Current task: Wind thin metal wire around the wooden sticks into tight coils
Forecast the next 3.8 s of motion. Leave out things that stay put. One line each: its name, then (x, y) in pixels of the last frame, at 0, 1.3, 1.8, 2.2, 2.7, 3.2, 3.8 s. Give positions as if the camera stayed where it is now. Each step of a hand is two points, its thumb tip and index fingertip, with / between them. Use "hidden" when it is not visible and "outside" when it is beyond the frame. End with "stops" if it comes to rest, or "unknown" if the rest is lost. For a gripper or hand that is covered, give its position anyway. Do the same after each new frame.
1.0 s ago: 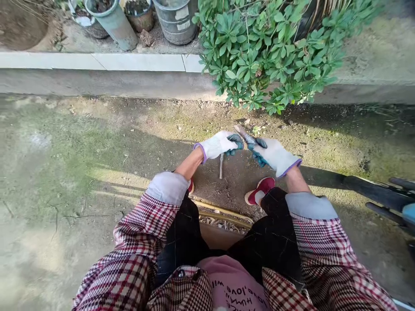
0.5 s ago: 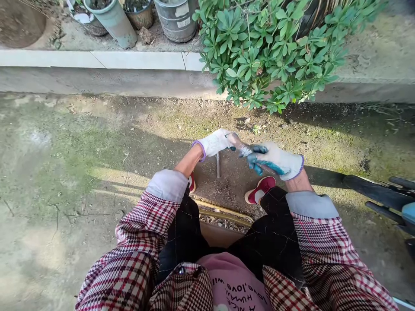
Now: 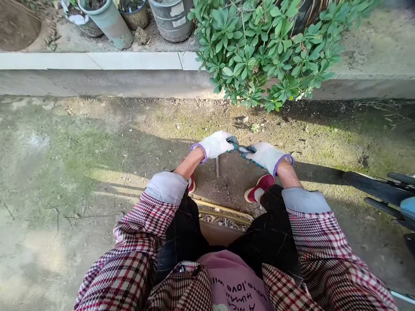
thick wooden stick with wire coil: (250, 151) hidden (251, 142) (237, 137) (230, 144) (226, 144) (217, 142)
thin short stick wrapped with wire: (217, 162) (207, 164) (206, 165) (209, 166) (209, 167) (210, 168) (217, 168)
left hand: (232, 148)/(236, 150) (228, 146)/(233, 148) (233, 143)/(238, 145) (238, 138)/(237, 137) (246, 142)/(240, 140) (243, 140)/(244, 135) (223, 149)/(219, 147)

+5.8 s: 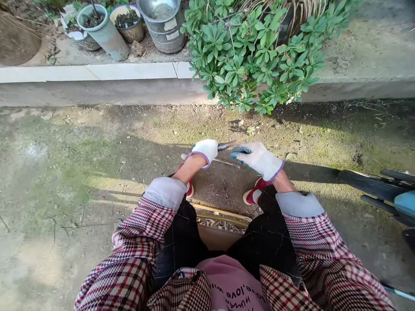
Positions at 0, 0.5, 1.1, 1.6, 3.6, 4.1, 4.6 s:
thick wooden stick with wire coil: (214, 149) (226, 158) (219, 153) (224, 148) (217, 137) (217, 154) (226, 145)
thin short stick wrapped with wire: (224, 162) (225, 164) (226, 166) (237, 169) (231, 165) (214, 164) (212, 164)
left hand: (215, 151)/(215, 150) (230, 165)/(226, 164) (215, 153)/(214, 154) (229, 154)/(226, 155) (225, 143)/(218, 147) (220, 161)/(216, 155) (232, 154)/(227, 155)

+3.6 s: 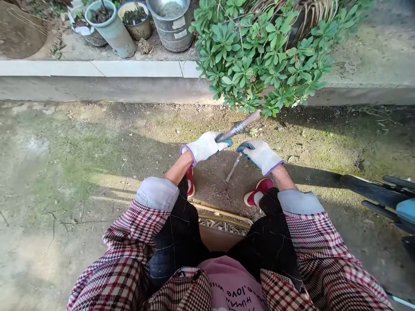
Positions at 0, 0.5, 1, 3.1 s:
thick wooden stick with wire coil: (222, 137) (221, 154) (230, 146) (231, 151)
thin short stick wrapped with wire: (234, 167) (218, 165) (216, 165) (221, 165)
left hand: (230, 144)/(223, 148) (223, 162)/(219, 155) (236, 156)/(232, 156) (235, 160)/(233, 161)

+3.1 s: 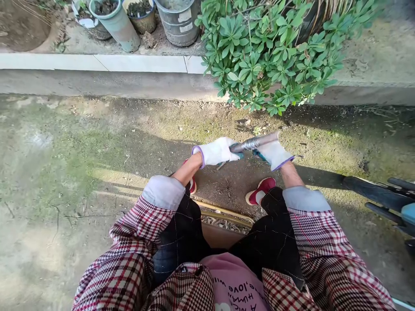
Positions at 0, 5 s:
thin short stick wrapped with wire: (224, 162) (237, 163)
left hand: (239, 158)/(236, 159) (232, 152)/(233, 151)

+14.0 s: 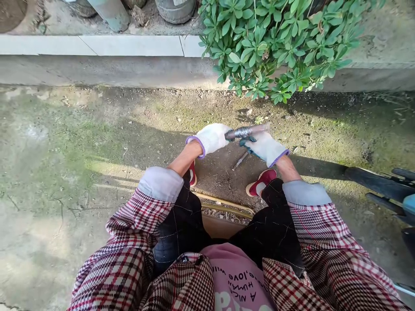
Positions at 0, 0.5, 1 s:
thick wooden stick with wire coil: (228, 136) (223, 150) (231, 136)
left hand: (227, 142)/(228, 140) (221, 149)/(220, 151) (229, 141)/(229, 140)
right hand: (239, 145)/(240, 149) (247, 142)/(244, 146) (238, 150)/(238, 154)

